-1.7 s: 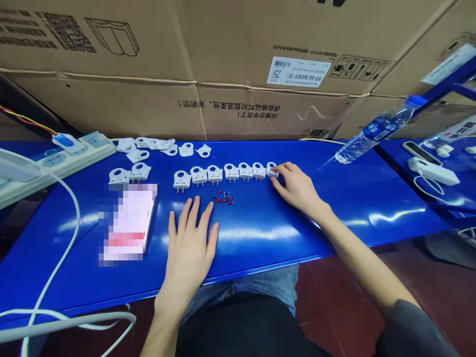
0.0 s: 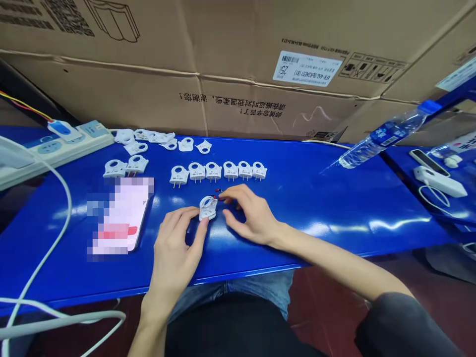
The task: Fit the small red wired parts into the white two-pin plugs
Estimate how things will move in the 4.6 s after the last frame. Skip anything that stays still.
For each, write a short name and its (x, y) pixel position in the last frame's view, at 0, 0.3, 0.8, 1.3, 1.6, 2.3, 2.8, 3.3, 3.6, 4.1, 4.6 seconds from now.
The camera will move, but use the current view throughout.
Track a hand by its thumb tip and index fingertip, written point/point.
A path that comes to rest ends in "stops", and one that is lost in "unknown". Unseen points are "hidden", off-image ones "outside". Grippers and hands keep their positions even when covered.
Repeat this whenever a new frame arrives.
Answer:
white two-pin plug: (207, 208) (213, 209) (215, 210) (217, 212) (218, 213) (222, 213) (222, 213) (247, 173) (273, 168) stops
small red wired part: hidden hidden (227, 197) (220, 208) (220, 210) (221, 210) (218, 211) (245, 172) (271, 167) (274, 170) (274, 170)
left hand: (205, 219)/(205, 213) (209, 221)/(207, 215) (211, 222)/(208, 216) (214, 224)/(212, 217) (216, 226)/(214, 218) (216, 226)/(214, 218) (216, 227)/(214, 218) (217, 227)/(215, 211) stops
right hand: (226, 211)/(218, 197) (234, 199)/(229, 189) (232, 198)/(230, 198) (222, 212)/(220, 212) (220, 213)/(219, 213) (222, 216)/(216, 208) (223, 227)/(212, 200) (250, 186)/(240, 161) (275, 176)/(268, 151) (277, 178)/(270, 157) (265, 180)/(261, 153)

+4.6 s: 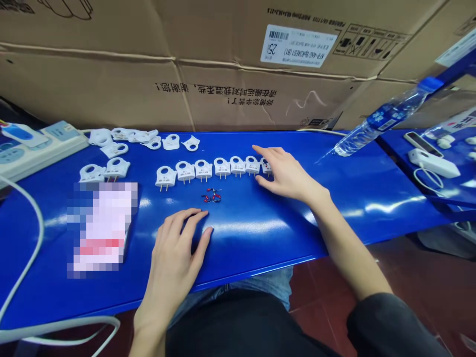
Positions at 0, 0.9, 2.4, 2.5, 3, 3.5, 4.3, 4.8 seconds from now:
white two-pin plug: (252, 166) (235, 173) (214, 214) (215, 216) (216, 215) (217, 217) (217, 220) (218, 222)
small red wired part: hidden hidden (221, 193) (219, 194) (222, 194) (218, 192) (215, 214) (215, 215)
left hand: (210, 230)/(208, 213) (210, 230)/(201, 203) (206, 231)/(212, 219) stops
right hand: (259, 176)/(253, 147) (237, 190)/(226, 157) (227, 195)/(223, 196) (224, 196)/(222, 198) (226, 195)/(226, 194) (226, 193)/(219, 195) (218, 214)/(210, 213) (217, 217)/(211, 217)

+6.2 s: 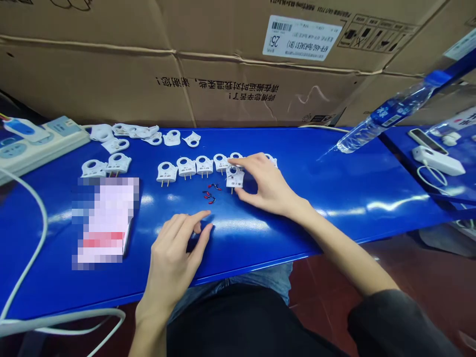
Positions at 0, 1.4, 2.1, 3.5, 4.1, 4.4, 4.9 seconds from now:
white two-pin plug: (235, 178) hidden (254, 163) stops
white two-pin plug: (236, 158) (237, 162) (204, 205) (216, 212) stops
small red wired part: (232, 176) hidden (252, 163) stops
small red wired part: hidden hidden hidden (219, 192) (214, 205) (214, 210) (215, 210)
left hand: (208, 228)/(211, 212) (210, 229)/(213, 214) (204, 226)/(204, 206) (205, 228)/(214, 216) stops
right hand: (240, 187)/(226, 163) (239, 174)/(235, 148) (209, 227)/(201, 195) (230, 188)/(221, 188) (218, 206)/(211, 203) (216, 211)/(213, 212) (217, 209)/(216, 210)

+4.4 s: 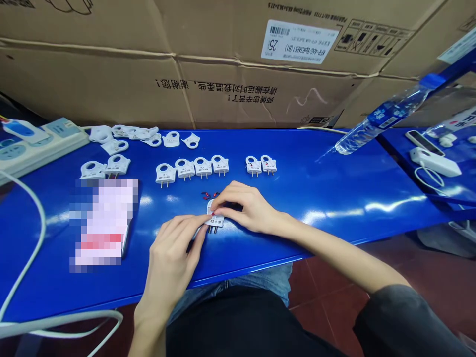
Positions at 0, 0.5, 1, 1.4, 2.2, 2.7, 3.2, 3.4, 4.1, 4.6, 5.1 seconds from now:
white two-pin plug: (215, 216) (215, 216) (217, 218) (216, 216) (212, 210) (215, 191) (238, 164) stops
white two-pin plug: (220, 164) (220, 164) (220, 164) (220, 164) (220, 164) (220, 164) (220, 164) (220, 164) (217, 185) (205, 203) (208, 212)
small red wired part: (213, 211) (214, 211) (214, 211) (213, 213) (209, 210) (212, 191) (236, 163) stops
left hand: (206, 229)/(212, 217) (206, 229)/(213, 217) (206, 230)/(215, 218) (207, 230)/(214, 217) (206, 228)/(207, 217) (207, 227)/(205, 209) (208, 229)/(209, 212) (209, 229)/(208, 213) (209, 229)/(209, 213) (205, 227)/(203, 207) (199, 226)/(203, 215)
right hand: (215, 212)/(213, 213) (216, 210)/(215, 212) (215, 213)/(211, 209) (220, 209)/(211, 208) (213, 232)/(204, 198) (218, 209)/(216, 178) (239, 177)/(240, 154) (238, 177)/(238, 154) (224, 194)/(220, 191) (216, 215)/(207, 210) (215, 217)/(208, 207)

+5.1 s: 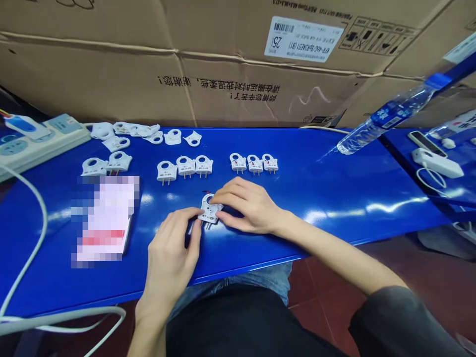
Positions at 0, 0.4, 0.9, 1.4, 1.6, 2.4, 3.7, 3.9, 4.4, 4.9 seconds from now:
white two-pin plug: (210, 209) (208, 208) (210, 208) (212, 208) (212, 210) (216, 213) (216, 187) (221, 173) (222, 164) (220, 165)
small red wired part: hidden hidden (223, 194) (221, 194) (213, 208) (213, 209) (214, 186) (219, 172) (220, 164) hidden
left hand: (201, 223)/(204, 213) (201, 223)/(205, 213) (204, 225)/(207, 214) (205, 225)/(209, 213) (205, 226)/(210, 214) (209, 227)/(215, 215) (209, 225)/(205, 200) (210, 225)/(207, 201) (211, 227)/(210, 203) (212, 227)/(212, 204)
right hand: (216, 214)/(210, 205) (221, 203)/(217, 199) (230, 195)/(224, 194) (229, 190)/(223, 193) (218, 206)/(213, 208) (215, 210)/(213, 209) (223, 199)/(216, 174) (226, 184)/(222, 162) (228, 174)/(220, 156) (222, 179)/(215, 164)

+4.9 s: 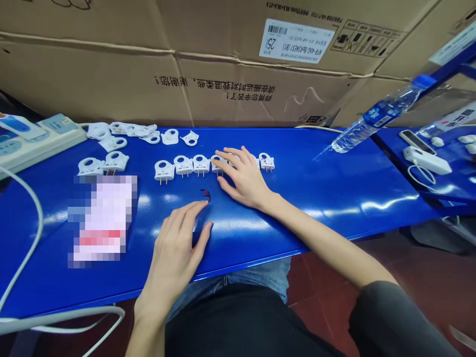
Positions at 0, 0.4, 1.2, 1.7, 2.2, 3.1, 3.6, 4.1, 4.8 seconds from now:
white two-pin plug: (201, 164) (201, 164) (197, 167) (186, 197) (189, 201) (184, 200) (193, 201) (197, 204) (201, 209)
small red wired part: hidden hidden hidden hidden (205, 194) (204, 196) (205, 192) (203, 198) (201, 204)
left hand: (210, 224)/(210, 202) (211, 224)/(212, 204) (207, 222)/(203, 203) (190, 218)/(188, 201) (190, 215)/(188, 205) (188, 213)/(182, 202) (193, 215)/(192, 204) (197, 219)/(189, 207) (202, 221)/(196, 208)
right hand: (220, 177)/(212, 162) (214, 182)/(207, 172) (209, 175)/(204, 172) (203, 207)/(197, 196) (206, 199)/(210, 195) (208, 197)/(206, 197) (211, 193)/(205, 189) (209, 199)/(203, 198) (205, 204)/(199, 202)

